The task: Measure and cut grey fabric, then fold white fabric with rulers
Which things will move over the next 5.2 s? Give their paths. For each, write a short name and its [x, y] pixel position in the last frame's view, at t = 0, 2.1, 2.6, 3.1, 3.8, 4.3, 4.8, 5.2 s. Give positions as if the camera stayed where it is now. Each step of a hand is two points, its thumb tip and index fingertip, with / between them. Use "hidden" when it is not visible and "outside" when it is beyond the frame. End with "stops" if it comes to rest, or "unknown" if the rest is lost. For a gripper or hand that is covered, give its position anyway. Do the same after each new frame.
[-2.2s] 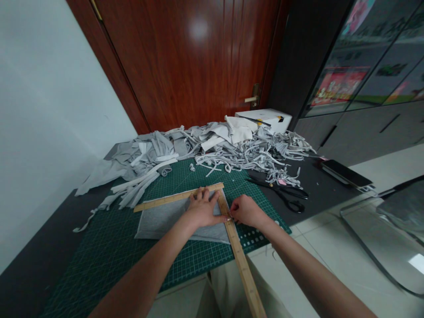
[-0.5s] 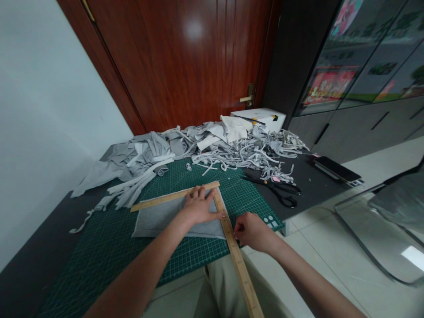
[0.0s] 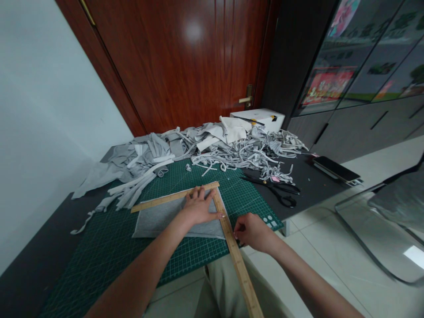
wooden ruler: hidden [248, 211] [199, 174] [198, 214] [192, 230] [186, 243] [177, 253] [145, 279]
pink tailor's chalk: [236, 236] [256, 215] stops
right hand: [241, 237]/[236, 240] [262, 265]/[257, 236] [207, 200]/[208, 186] [204, 189]/[198, 187] [194, 203]/[193, 192] stops

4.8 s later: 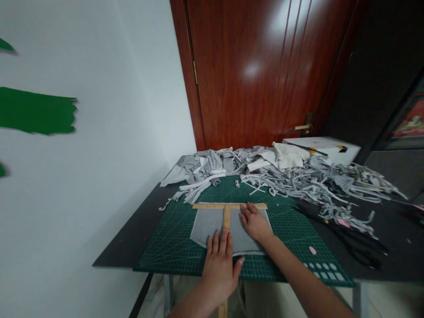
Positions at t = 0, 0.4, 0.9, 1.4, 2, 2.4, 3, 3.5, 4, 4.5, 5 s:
wooden ruler: [225, 252] [201, 259] [202, 260] [190, 256] [191, 259] [191, 261] [190, 264] [191, 262] [192, 263] [192, 261] [193, 255]
left hand: [239, 260]/[231, 236] [205, 260]/[211, 246] [211, 245]/[217, 233] [198, 238]/[202, 227] [197, 233]/[203, 226] [199, 232]/[204, 223] stops
right hand: [242, 215]/[241, 206] [242, 215]/[242, 206] [242, 216]/[242, 206] [242, 216]/[242, 207] [242, 216]/[242, 207] [242, 216]/[241, 207] [241, 212]/[241, 214] [212, 214]/[203, 209] [205, 217]/[201, 210] stops

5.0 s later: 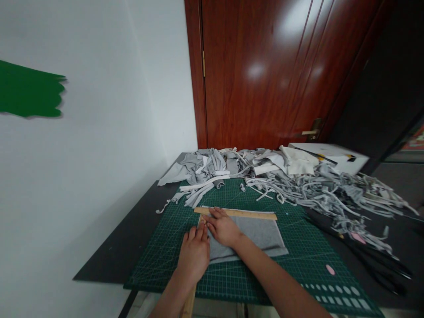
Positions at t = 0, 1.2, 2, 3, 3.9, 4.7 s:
wooden ruler: [195, 267] [196, 269] [194, 276] [193, 275] hidden [230, 213]
left hand: [205, 238]/[207, 227] outside/[213, 275] [202, 267]/[208, 254] [203, 232]/[209, 218] [208, 224]/[211, 214] [211, 232]/[210, 216]
right hand: [208, 224]/[202, 215] [209, 226]/[204, 218] [208, 226]/[204, 218] [196, 259]/[200, 242] unknown

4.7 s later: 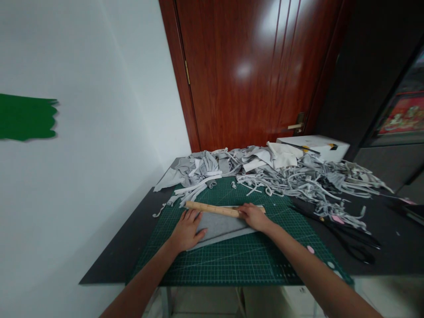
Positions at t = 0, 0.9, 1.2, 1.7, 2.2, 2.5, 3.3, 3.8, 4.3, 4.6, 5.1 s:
wooden ruler: [222, 210] [222, 216] [221, 215] [221, 215] [221, 215] [222, 216] [224, 214] [228, 213] stops
left hand: [205, 230]/[203, 215] [205, 232]/[213, 218] [204, 230]/[212, 217] [204, 230]/[213, 218] [204, 231]/[212, 219] [210, 229]/[213, 220] [218, 227]/[221, 213] [218, 228]/[221, 214] [223, 229]/[222, 212] [220, 224]/[222, 212] [218, 216]/[221, 211]
right hand: [240, 213]/[236, 215] [243, 220]/[235, 211] [239, 220]/[233, 212] stops

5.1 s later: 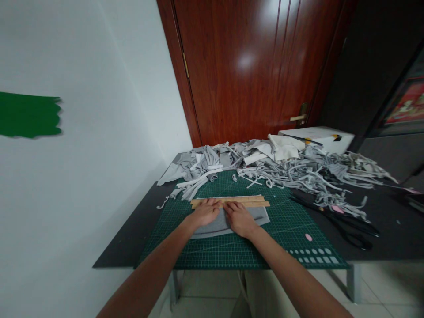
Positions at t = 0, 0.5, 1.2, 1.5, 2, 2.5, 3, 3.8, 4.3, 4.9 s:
wooden ruler: [230, 205] [230, 207] [236, 235] [238, 239] [240, 241] stops
left hand: [218, 207]/[222, 202] [218, 206]/[221, 202] [226, 211]/[223, 202] [230, 216]/[223, 201] stops
right hand: [228, 215]/[223, 205] [225, 219]/[224, 207] [228, 256]/[226, 235] [229, 264]/[227, 240] [224, 263]/[225, 240] unknown

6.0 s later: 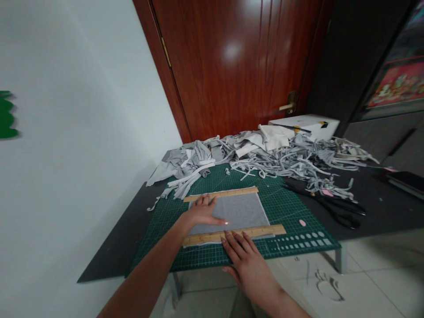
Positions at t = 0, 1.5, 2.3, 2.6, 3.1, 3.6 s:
pink tailor's chalk: [302, 223] [303, 223] [302, 221] [293, 218] [227, 236] [225, 240]
left hand: [226, 226]/[215, 198] [219, 242]/[216, 199] stops
right hand: [226, 264]/[221, 240] [307, 222]/[306, 217] [299, 221]/[301, 222] [291, 219]/[289, 218] [232, 234]/[227, 238] [230, 240]/[222, 242]

